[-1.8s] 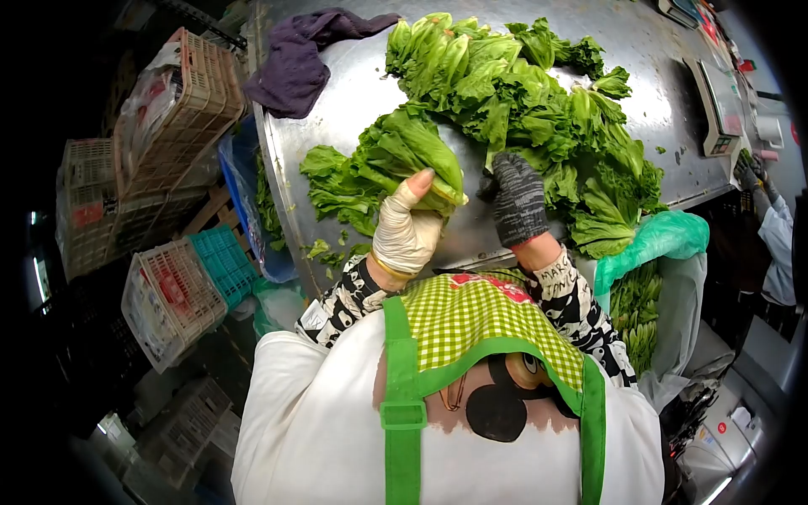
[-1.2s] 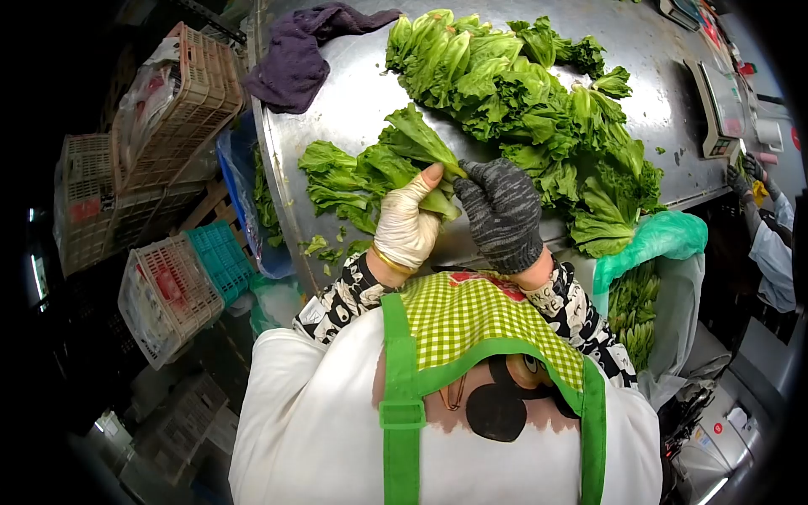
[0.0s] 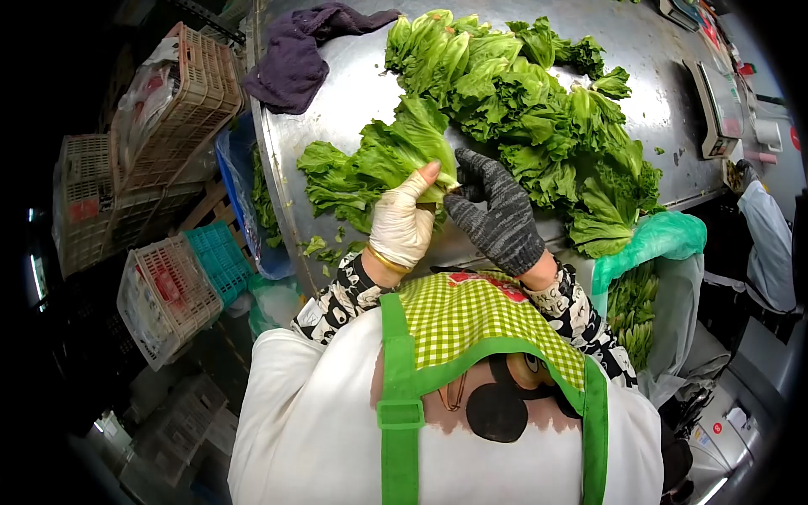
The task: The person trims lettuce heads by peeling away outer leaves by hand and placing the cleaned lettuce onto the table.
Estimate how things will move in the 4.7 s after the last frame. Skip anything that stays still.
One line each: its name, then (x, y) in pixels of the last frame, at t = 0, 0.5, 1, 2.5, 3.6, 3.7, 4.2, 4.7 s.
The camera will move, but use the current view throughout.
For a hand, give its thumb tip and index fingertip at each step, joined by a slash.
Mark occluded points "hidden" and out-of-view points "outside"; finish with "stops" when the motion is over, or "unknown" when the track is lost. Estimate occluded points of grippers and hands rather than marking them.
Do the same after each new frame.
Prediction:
large green lettuce head: (407, 149) (441, 140) (422, 147) (482, 161) (657, 91) (656, 99) stops
left hand: (426, 164)/(430, 154) (420, 160)/(435, 144) (435, 170)/(439, 159) (506, 197)/(509, 175) (534, 182)/(529, 165) (547, 184)/(539, 166) (531, 188)/(530, 174) (520, 184)/(520, 170)
right hand: (455, 195)/(460, 156) (461, 211)/(460, 191) (472, 183)/(464, 181) (507, 222)/(521, 181) (653, 103)/(663, 83) (636, 99)/(637, 72) (639, 102)/(643, 84) (602, 98)/(609, 82)

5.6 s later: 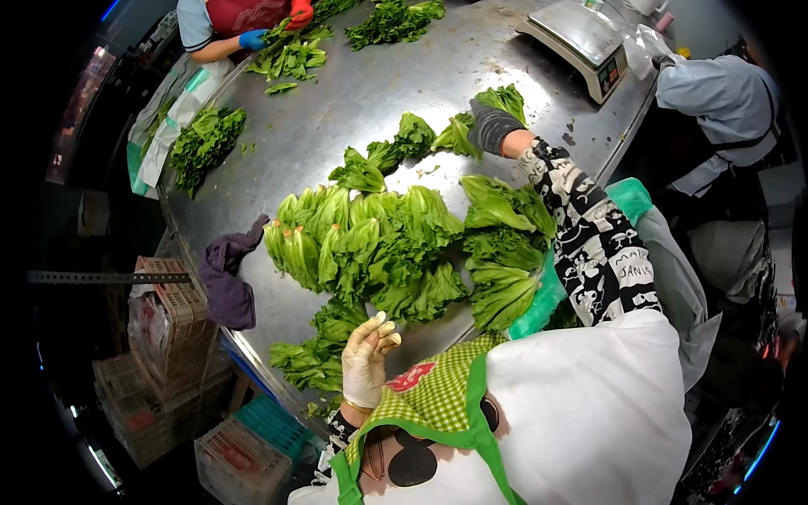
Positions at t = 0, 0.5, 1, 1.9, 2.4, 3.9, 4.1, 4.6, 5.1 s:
small lettuce heart: (454, 134) (448, 135) (439, 139) (441, 129) (441, 115) (343, 319) (343, 320) (343, 328) (350, 319)
small leafy lettuce piece: (468, 146) (461, 152) (459, 140) (455, 120) hidden hidden hidden hidden hidden
left hand: (371, 333)/(378, 319) (368, 329)/(375, 315) (367, 327)/(374, 313) (364, 327)/(371, 315) (368, 326)/(374, 314) (362, 355)/(368, 332) (361, 354)/(371, 325) (350, 347)/(370, 326) (372, 337)/(381, 331)
right hand: (466, 136)/(469, 103) (463, 134)/(463, 98) (449, 140)/(438, 127) (445, 146)/(463, 112) (442, 128)/(451, 100) (393, 336)/(379, 328) (396, 351)/(388, 340) (385, 354)/(382, 340) (388, 342)/(391, 334)

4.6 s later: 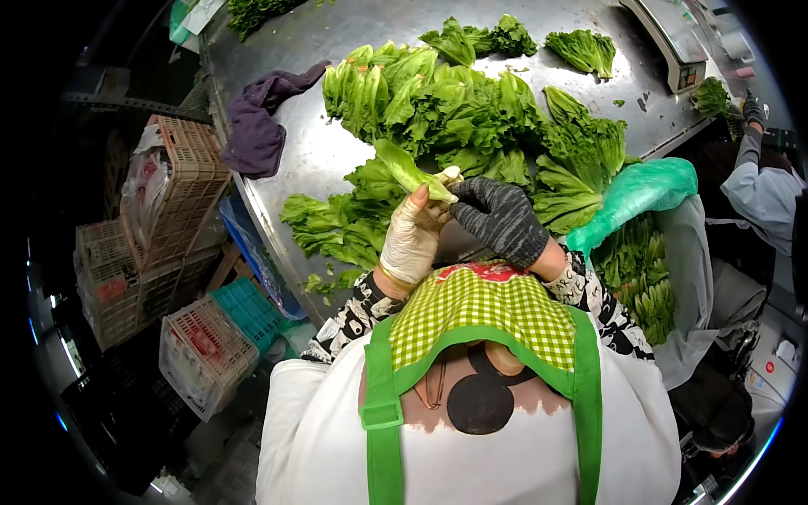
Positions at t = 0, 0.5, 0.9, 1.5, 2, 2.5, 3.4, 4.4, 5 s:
small lettuce heart: (408, 170) (416, 166) (375, 205) (405, 198) (414, 193) (403, 193) (399, 185) hidden hidden
romaine lettuce head: (567, 193) (567, 193) (567, 193) (563, 191) (453, 148) (440, 157) (423, 169) (456, 166) (611, 67)
left hand: (421, 186)/(444, 174) (440, 189)/(447, 188) (414, 213)/(419, 188) (438, 207)/(441, 199) (451, 200)/(460, 208) (441, 183)/(448, 186) (453, 187)/(450, 166) (496, 204)/(485, 173) (509, 191)/(497, 150)
right hand: (456, 209)/(453, 194) (460, 198)/(462, 192) (458, 213)/(455, 199) (592, 207)/(592, 192) (499, 195)/(497, 169) (479, 205)/(474, 187) (480, 191)/(480, 178) (458, 221)/(479, 148) (594, 77)/(601, 68)

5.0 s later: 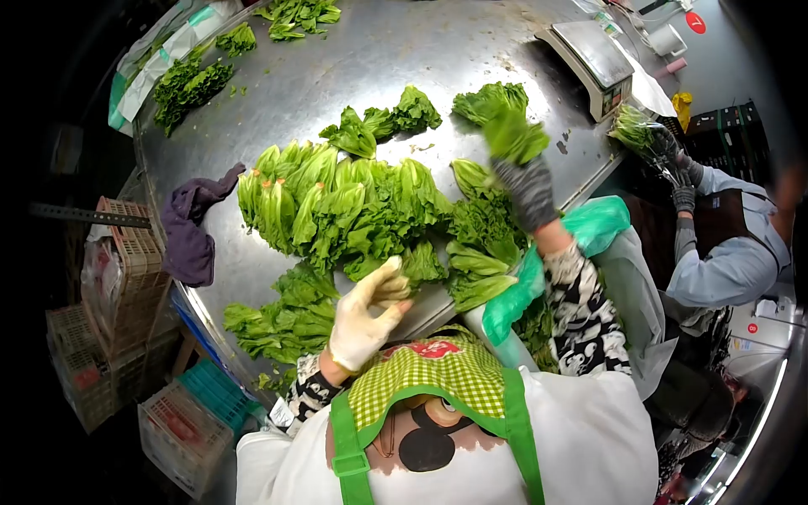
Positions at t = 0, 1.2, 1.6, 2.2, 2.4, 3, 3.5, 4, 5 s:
romaine lettuce head: (514, 134) (537, 104) stops
pile of loose lettuce leaves: (285, 318) (306, 315) (304, 318) (273, 315) (242, 345) (217, 353) (217, 353) hidden hidden
slim romaine lettuce head: (477, 265) (477, 265) (477, 265) (477, 265) (477, 265) (477, 265) (477, 265) (475, 260) (358, 298)
left hand: (406, 305)/(393, 263) (248, 316)/(212, 317) (248, 360)/(223, 344) (280, 342)/(267, 328) (237, 358)/(229, 349) (192, 362)/(168, 368) (274, 378)/(272, 374) (231, 353)/(211, 341) (357, 309)/(364, 297)
right hand: (492, 156)/(501, 140) (352, 342)/(337, 292) (335, 331)/(324, 277) (295, 371)/(268, 333) (291, 385)/(258, 363) (350, 362)/(335, 347) (374, 348)/(366, 327) (493, 275)/(500, 252) (398, 311)/(395, 301)

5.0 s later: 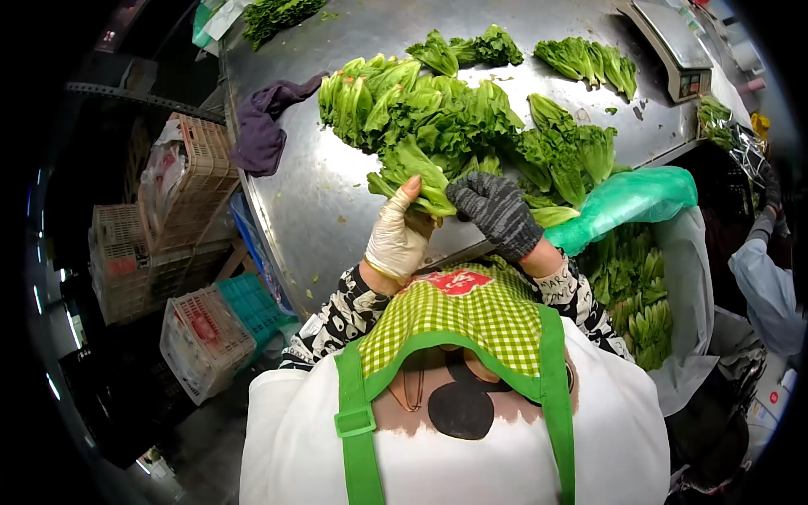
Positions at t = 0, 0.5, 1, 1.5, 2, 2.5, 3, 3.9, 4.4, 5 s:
slim romaine lettuce head: (414, 183) (354, 188) (382, 155) (382, 171) (369, 210) (387, 197) (411, 190) (351, 199) (302, 209) (327, 182)
leafy romaine lettuce head: (550, 213) (550, 213) (550, 213) (550, 213) (550, 213) (537, 213) (432, 126) (353, 174) (293, 176) (338, 154)
single lettuce leaf: hidden (361, 140) (331, 175) stops
broad lettuce leaf: hidden hidden hidden hidden hidden hidden hidden (427, 139) (369, 146) (303, 158)
left hand: (410, 179)/(421, 175) (341, 177)/(352, 167) (362, 170)/(393, 165) (395, 174)/(403, 170) (404, 195)/(392, 171) (421, 197)/(425, 171) (402, 188)/(425, 170) (373, 191)/(366, 173) (306, 189)/(306, 180) (336, 175)/(351, 159)
right hand: (451, 194)/(451, 188) (400, 157)/(399, 138) (419, 179)/(414, 170) (421, 182)/(418, 183) (429, 173)/(426, 161) (557, 223)/(554, 200) (457, 175)/(459, 115) (411, 178)/(407, 165) (347, 183)/(333, 157) (383, 209)/(373, 196)

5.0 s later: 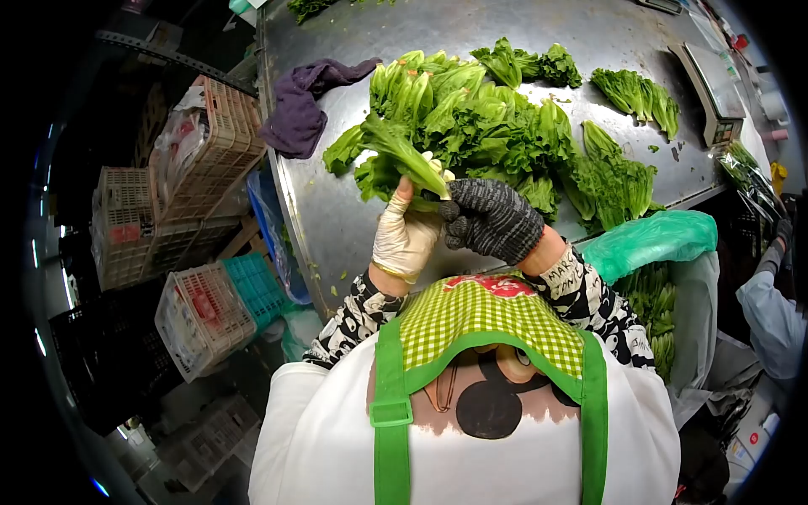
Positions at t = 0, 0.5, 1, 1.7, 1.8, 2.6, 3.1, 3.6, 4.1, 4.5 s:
leafy romaine lettuce head: (404, 153) (423, 157) (491, 134) (656, 88) (653, 92) (652, 99) stops
green lettuce head: hidden hidden (607, 148) (607, 148) (607, 148) (607, 148) (585, 150) (589, 142) (436, 181) (387, 199)
left hand: (406, 178)/(419, 161) (425, 183)/(428, 166) (492, 162)/(485, 140) (500, 163)/(512, 159) (507, 163)/(518, 159) (522, 205)/(531, 198) (499, 213)/(512, 207) (469, 216)/(487, 208) (424, 196)/(446, 181) (374, 199)/(378, 187)
right hand: (449, 221)/(443, 207) (449, 201)/(462, 157) (490, 191)/(493, 154) (653, 99)/(650, 100) (650, 102)/(652, 109) (668, 184)/(683, 169) (616, 153)/(622, 135) (584, 163)/(619, 148) (467, 208)/(479, 178) (447, 183)/(452, 168)

